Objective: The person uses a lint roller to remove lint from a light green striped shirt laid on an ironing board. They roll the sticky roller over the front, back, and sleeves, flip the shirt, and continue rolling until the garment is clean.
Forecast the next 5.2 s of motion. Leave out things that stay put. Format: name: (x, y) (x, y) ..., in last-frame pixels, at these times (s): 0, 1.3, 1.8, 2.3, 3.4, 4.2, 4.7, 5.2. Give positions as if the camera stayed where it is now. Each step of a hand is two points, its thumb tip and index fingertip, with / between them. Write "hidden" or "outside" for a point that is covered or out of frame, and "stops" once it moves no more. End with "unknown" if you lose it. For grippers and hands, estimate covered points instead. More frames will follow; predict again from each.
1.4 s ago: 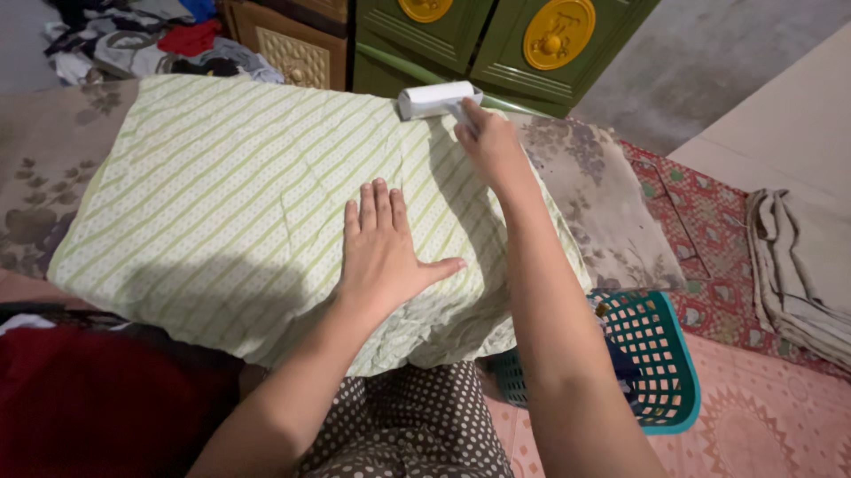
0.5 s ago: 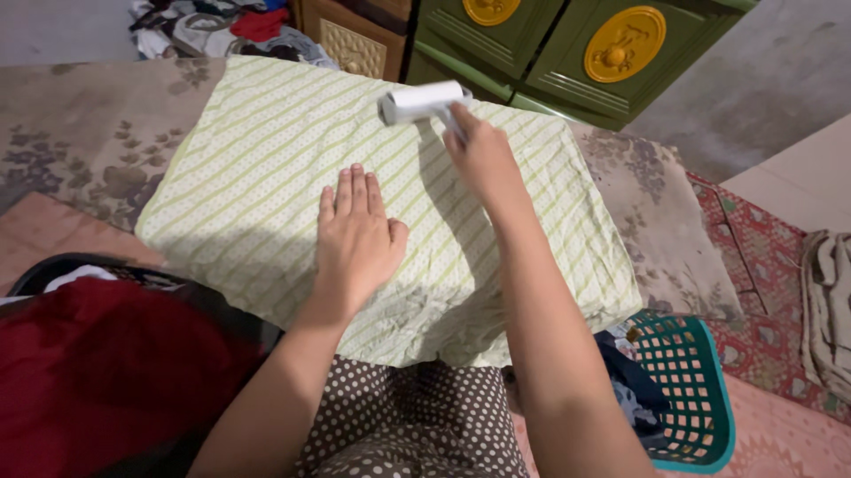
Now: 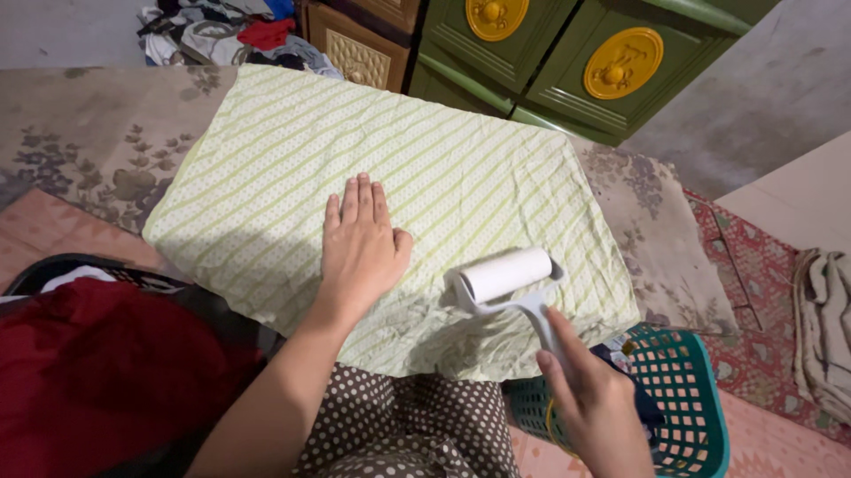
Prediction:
white lint roller with gray handle: (513, 287) (329, 71) (357, 206) (273, 127) (511, 196) (508, 162) (655, 186) (655, 186)
light green striped shirt: (399, 226) (401, 228) (394, 227) (399, 230) (400, 227) (400, 227) (424, 240) (414, 254)
left hand: (396, 229)/(371, 183) (183, 148)/(168, 153) (177, 148)/(166, 153) (163, 146)/(142, 134) (183, 152)/(153, 132) (294, 165)/(217, 122) (306, 171)/(280, 132) (245, 294)/(253, 237)
right hand: (539, 348)/(550, 303) (335, 95)/(343, 65) (405, 247)/(397, 206) (312, 164)/(299, 130) (564, 196)/(544, 173) (566, 176)/(555, 157) (618, 216)/(641, 197) (628, 336)/(614, 307)

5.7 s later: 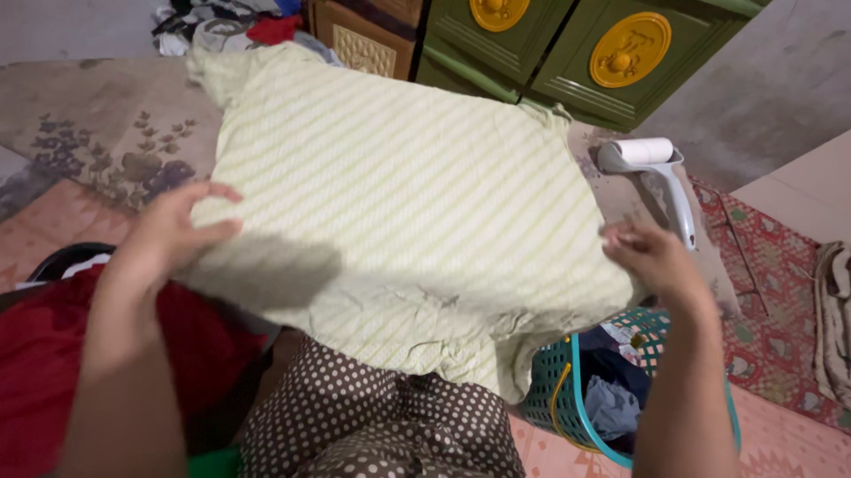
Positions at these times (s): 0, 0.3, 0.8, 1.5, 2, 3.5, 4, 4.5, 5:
white lint roller with gray handle: (650, 165) (652, 162) (602, 222) (517, 136) (520, 145) (455, 231) (332, 83) (376, 162) (297, 120)
light green striped shirt: (406, 219) (391, 207) (391, 207) (391, 207) (391, 207) (391, 207) (382, 225) (380, 214) (385, 217)
left hand: (240, 226)/(237, 200) (236, 208)/(205, 170) (477, 228)/(442, 162) (477, 236)/(431, 163) (477, 237)/(416, 156) (280, 149)/(239, 115) (205, 140)/(185, 134) (185, 139)/(162, 125) (174, 137)/(156, 126)
right hand: (607, 249)/(607, 237) (652, 224)/(685, 199) (658, 271)/(671, 236) (539, 178)/(550, 146) (539, 188)/(552, 155) (488, 298)/(497, 248) (349, 113)/(352, 72) (434, 198)/(425, 157) (349, 158)/(333, 113)

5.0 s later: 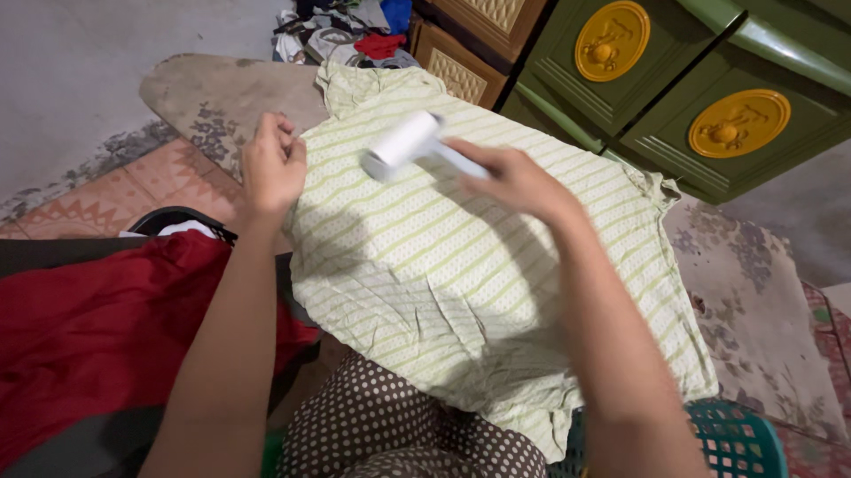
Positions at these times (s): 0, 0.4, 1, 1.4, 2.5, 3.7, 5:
white lint roller with gray handle: (414, 146) (508, 217) (519, 220) (726, 243) (729, 246) (633, 244) (603, 255)
light green striped shirt: (489, 259) (478, 258) (472, 254) (484, 255) (493, 250) stops
left hand: (298, 140)/(287, 128) (300, 134)/(284, 125) (303, 139)/(292, 132) (377, 164)/(342, 139) (451, 241)/(441, 204) (561, 293)/(521, 205) (413, 173)/(392, 130)
right hand: (453, 191)/(446, 145) (579, 251)/(549, 205) (588, 259)/(566, 218) (765, 302)/(774, 275) (741, 293)/(773, 274) (662, 294)/(672, 260) (639, 303)/(643, 265)

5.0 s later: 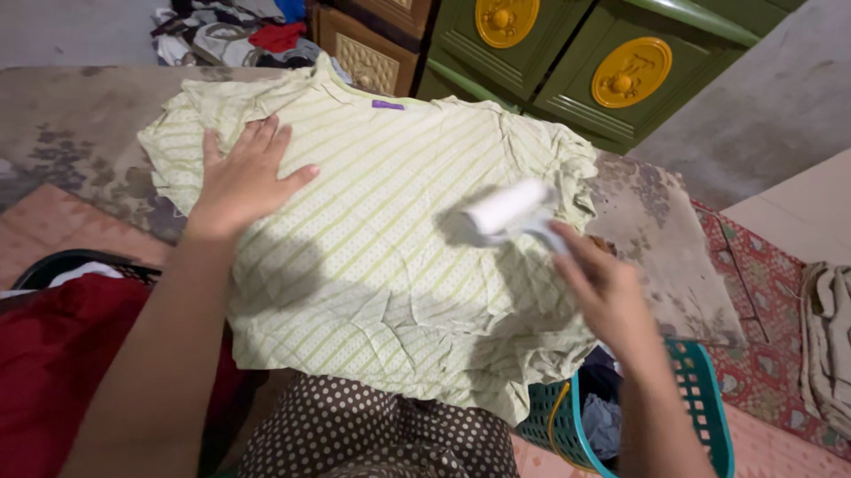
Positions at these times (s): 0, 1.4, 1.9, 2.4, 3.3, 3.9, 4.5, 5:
white lint roller with gray handle: (516, 218) (267, 101) (454, 195) (263, 188) (305, 101) (671, 184) (681, 218) (681, 218)
light green striped shirt: (392, 239) (406, 245) (399, 246) (406, 244) (400, 242) (416, 250) (463, 284) (422, 225)
left hand: (319, 167)/(289, 124) (197, 138)/(190, 126) (198, 125)/(185, 118) (195, 130)/(190, 123) (262, 156)/(232, 130) (293, 169)/(210, 122) (494, 253)/(500, 191) (360, 147)/(401, 131)
right hand: (554, 258)/(554, 221) (315, 125)/(305, 90) (522, 203)/(495, 182) (347, 193)/(311, 173) (360, 117)/(349, 92) (682, 217)/(689, 198) (513, 181)/(486, 189) (523, 86)/(508, 83)

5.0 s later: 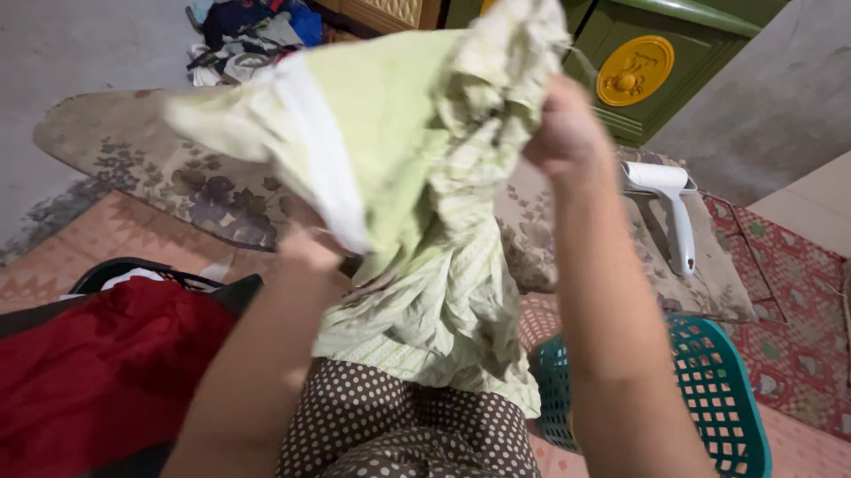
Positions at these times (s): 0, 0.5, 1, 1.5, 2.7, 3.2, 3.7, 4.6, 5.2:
white lint roller with gray handle: (664, 190) (664, 190) (664, 190) (664, 190) (664, 190) (664, 190) (664, 190) (619, 222) (557, 128)
light green striped shirt: (419, 199) (451, 182) (440, 229) (479, 237) (455, 201) (432, 229) (433, 232) (426, 222) (426, 222)
left hand: (362, 134)/(399, 120) outside (362, 277)/(352, 282) (321, 213)/(363, 201) (275, 60)/(249, 29) (305, 218)/(265, 178) (267, 235)/(267, 218) (512, 250)/(472, 183) (511, 251)/(468, 184)
right hand: (503, 73)/(490, 72) (641, 77)/(638, 65) (544, 271)/(563, 284) (683, 213)/(668, 202) (647, 87)/(641, 91) (576, 226)/(601, 229) (619, 255)/(637, 254) (658, 279)/(668, 253) (574, 161)/(584, 136)

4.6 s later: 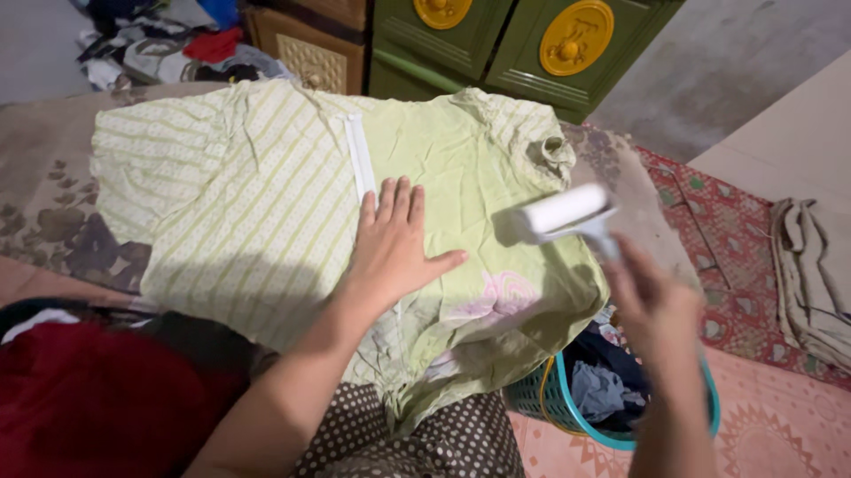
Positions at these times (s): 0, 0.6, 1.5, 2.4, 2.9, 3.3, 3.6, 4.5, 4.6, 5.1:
white lint roller with gray handle: (570, 222) (499, 114) (399, 103) (443, 141) (485, 230) (415, 148) (343, 233) (346, 224) (358, 224) (199, 202)
left hand: (463, 255)/(413, 184) (462, 256)/(409, 185) (462, 259)/(382, 177) (318, 204)/(287, 171) (203, 153)/(159, 118) (153, 134)/(117, 121) (108, 124)/(77, 118) (87, 119)/(71, 115) (85, 117)/(72, 114) (87, 125)/(75, 120)
right hand: (614, 270)/(623, 241) (522, 146)/(530, 117) (429, 123)/(431, 97) (477, 171)/(477, 140) (533, 274)/(535, 240) (460, 181)/(451, 149) (410, 285)/(402, 234) (421, 234)/(402, 217) (432, 229)/(412, 218) (264, 197)/(242, 188)

